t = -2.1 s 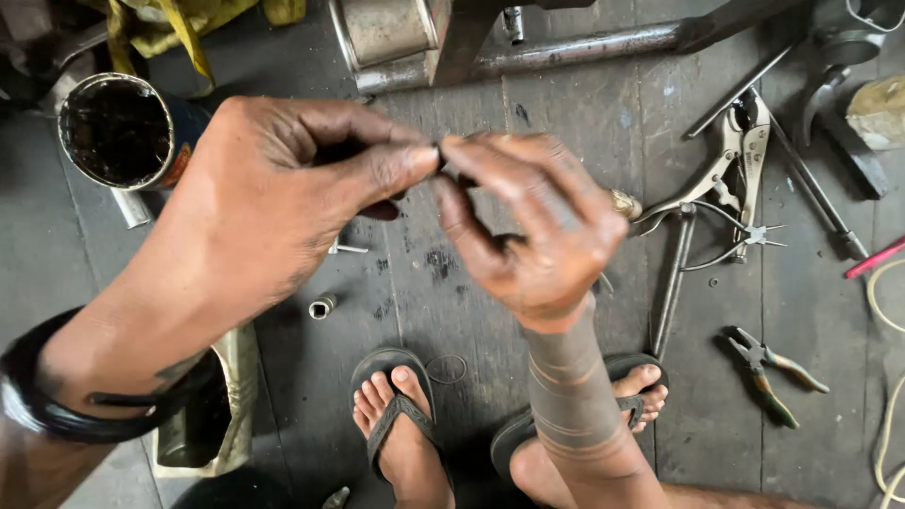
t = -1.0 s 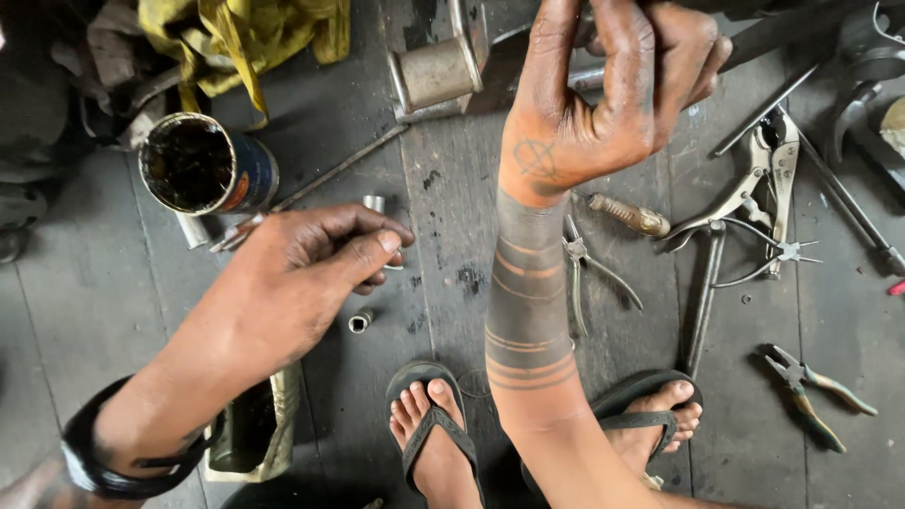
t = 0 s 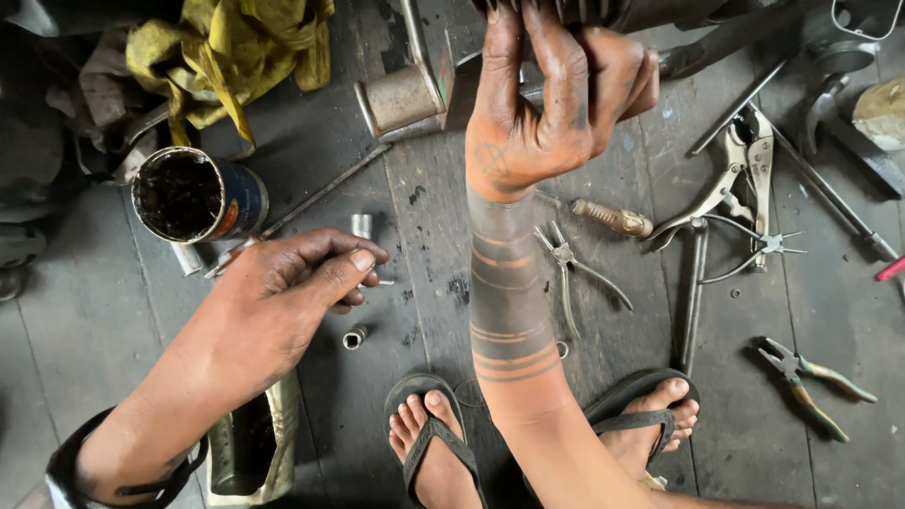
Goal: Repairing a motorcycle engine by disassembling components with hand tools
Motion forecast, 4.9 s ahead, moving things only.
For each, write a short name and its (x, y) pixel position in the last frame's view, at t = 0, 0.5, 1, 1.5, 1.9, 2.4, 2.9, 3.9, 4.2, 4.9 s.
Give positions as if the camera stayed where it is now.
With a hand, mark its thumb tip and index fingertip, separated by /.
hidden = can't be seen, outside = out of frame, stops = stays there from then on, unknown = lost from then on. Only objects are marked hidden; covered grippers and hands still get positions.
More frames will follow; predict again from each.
left hand: (358, 266)/(383, 273) (361, 265)/(382, 271) (361, 267)/(384, 271) (362, 269)/(387, 269) (359, 264)/(381, 272) (351, 264)/(375, 274) (341, 267)/(366, 271) (305, 335)/(322, 324) (222, 404)/(231, 368) (222, 434)/(222, 437)
right hand: (501, 5)/(520, 11) (491, 16)/(507, 28) (507, 18)/(538, 10) (508, 19)/(525, 23) (511, 22)/(530, 22) (492, 35)/(526, 21) (502, 29)/(527, 47) (492, 65)/(524, 31) (448, 206)/(450, 181) (413, 300)/(404, 281)

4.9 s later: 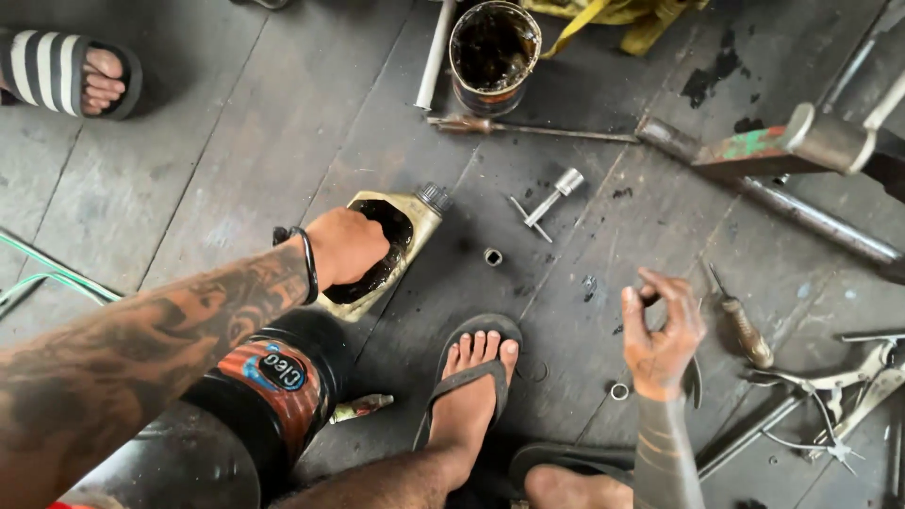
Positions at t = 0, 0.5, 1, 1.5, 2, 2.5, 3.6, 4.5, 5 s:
long metal sleeve nut: hidden hidden hidden hidden (373, 231) (813, 432) hidden outside outside
left hand: (361, 255)/(357, 256) (360, 232)/(359, 226) (346, 225)/(355, 203) (363, 233)/(358, 229) (316, 244)/(342, 243) (628, 284)/(639, 249) outside (822, 215)/(828, 211) (813, 215)/(819, 212)
right hand: (633, 283)/(641, 264) (601, 305)/(612, 284) (422, 260)/(424, 232) (390, 211)/(383, 180) (407, 244)/(410, 219) (815, 453)/(830, 413) outside outside outside

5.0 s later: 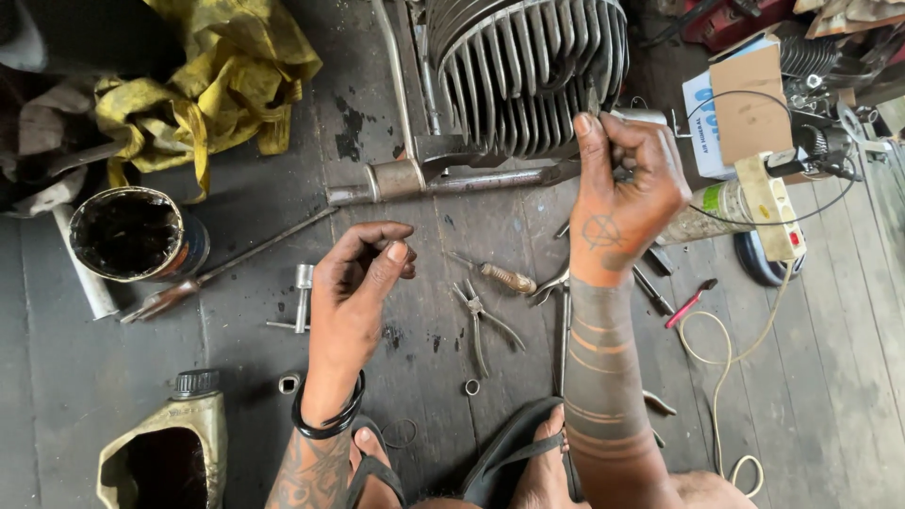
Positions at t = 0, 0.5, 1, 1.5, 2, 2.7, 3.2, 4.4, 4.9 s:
long metal sleeve nut: (591, 102) (587, 99) (582, 96) (578, 92) (580, 118) (576, 102) (569, 97) (573, 98) (585, 102)
left hand: (402, 246)/(410, 233) (404, 241)/(410, 228) (431, 179)/(430, 153) (437, 145)/(433, 118) (461, 139)/(449, 114) (463, 144)/(446, 116) (462, 148)/(445, 113) (467, 151)/(449, 118) (381, 172)/(360, 162)
right hand: (583, 108)/(595, 121) (613, 99)/(599, 133) (593, 122)/(615, 112) (603, 119)/(609, 119) (590, 164)/(616, 145) (595, 140)/(611, 140) (591, 125)/(600, 152) (593, 136)/(603, 142) (591, 128)/(604, 131)

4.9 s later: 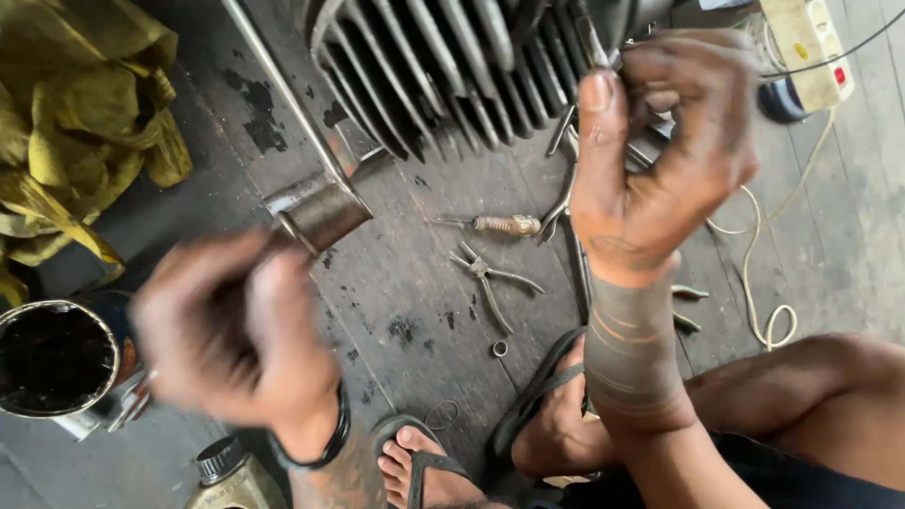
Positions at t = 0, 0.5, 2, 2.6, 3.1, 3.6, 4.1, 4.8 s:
long T-handle socket wrench: (678, 197) (678, 197) (757, 93) (664, 395) (661, 362) (684, 455) (690, 479) (672, 453)
long metal sleeve nut: (591, 42) (602, 87) outside outside outside outside hidden hidden
handful of metal nuts: hidden hidden hidden hidden hidden hidden (631, 351) (618, 326)
left hand: (279, 247)/(238, 246) (225, 290)/(163, 274) (563, 400)/(545, 369) (639, 328)/(653, 319) (677, 324)/(685, 314) (608, 336)/(649, 286) (612, 339)/(653, 280) (610, 313)/(649, 256)
right hand: (601, 67)/(623, 63) (587, 98)/(607, 123) (693, 184)/(700, 175) (610, 388)/(613, 381) (622, 434)/(654, 377) outside/(734, 496) outside outside/(695, 464)

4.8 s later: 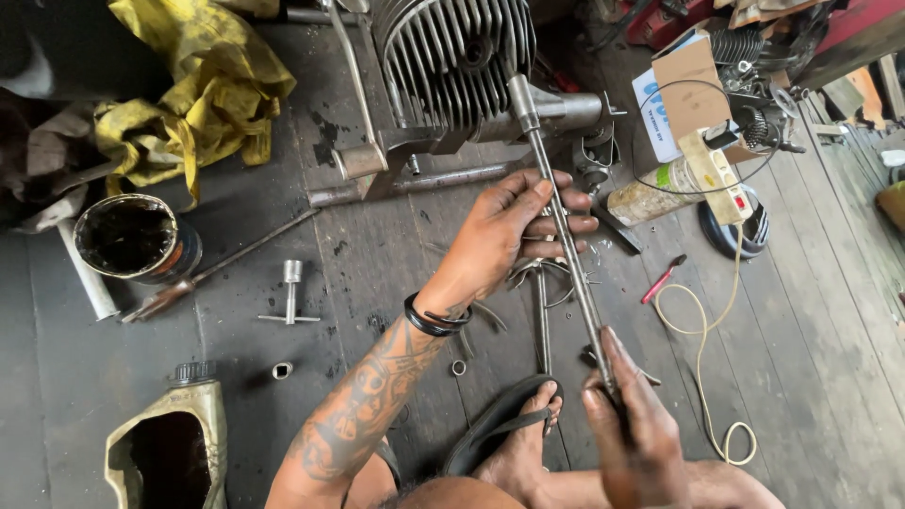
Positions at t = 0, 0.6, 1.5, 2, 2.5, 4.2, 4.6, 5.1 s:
long T-handle socket wrench: (570, 252) (575, 249) (576, 242) (576, 234) (586, 237) (576, 223) stops
handful of metal nuts: (552, 212) (547, 233) hidden hidden hidden hidden hidden hidden
left hand: (543, 186)/(566, 184) (554, 189)/(558, 183) (563, 186)/(563, 180) (562, 191)/(574, 182) (562, 209)/(570, 183) (557, 198)/(569, 197) (557, 202)/(549, 205) (553, 206)/(559, 202)
right hand: (589, 400)/(607, 343) (653, 424)/(627, 422) (635, 419)/(641, 405) (657, 437)/(712, 428) (659, 412)/(651, 394) (669, 376)/(628, 396) (624, 404)/(653, 402) (674, 423)/(670, 426)

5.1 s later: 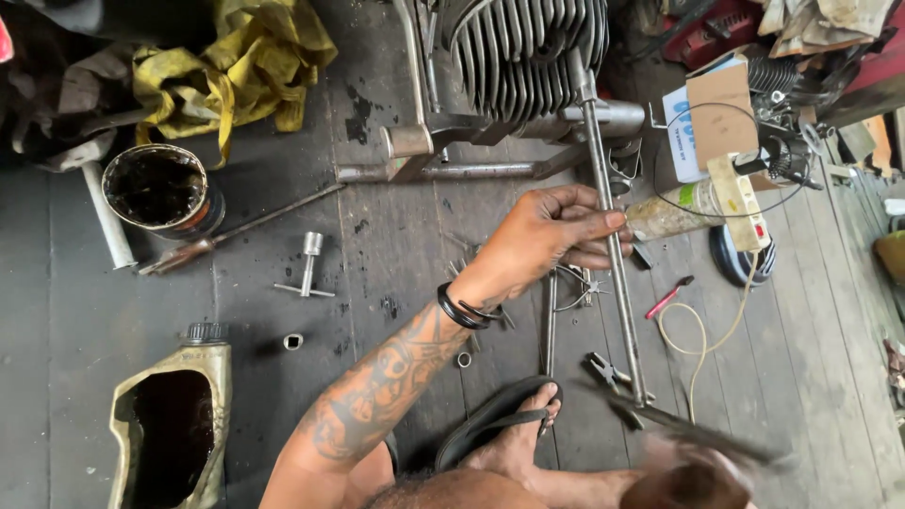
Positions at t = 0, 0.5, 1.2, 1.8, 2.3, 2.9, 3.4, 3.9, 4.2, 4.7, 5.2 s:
left hand: (609, 221)/(612, 218) (623, 213)/(616, 219) (606, 215)/(615, 213) (599, 220)/(606, 205) (597, 217)/(603, 202) (600, 216)/(603, 200) (602, 213)/(605, 202) (601, 212)/(598, 204) (601, 211)/(599, 200) (602, 211)/(598, 200) (606, 224)/(603, 208)
right hand: (679, 451)/(674, 453) (651, 421)/(601, 396) (651, 414)/(650, 402) (634, 433)/(657, 417) (650, 427)/(638, 434) (654, 413)/(688, 426) (661, 414)/(618, 395) (642, 430)/(631, 435) (612, 385)/(642, 349) (670, 386)/(630, 336) (649, 392)/(623, 349)

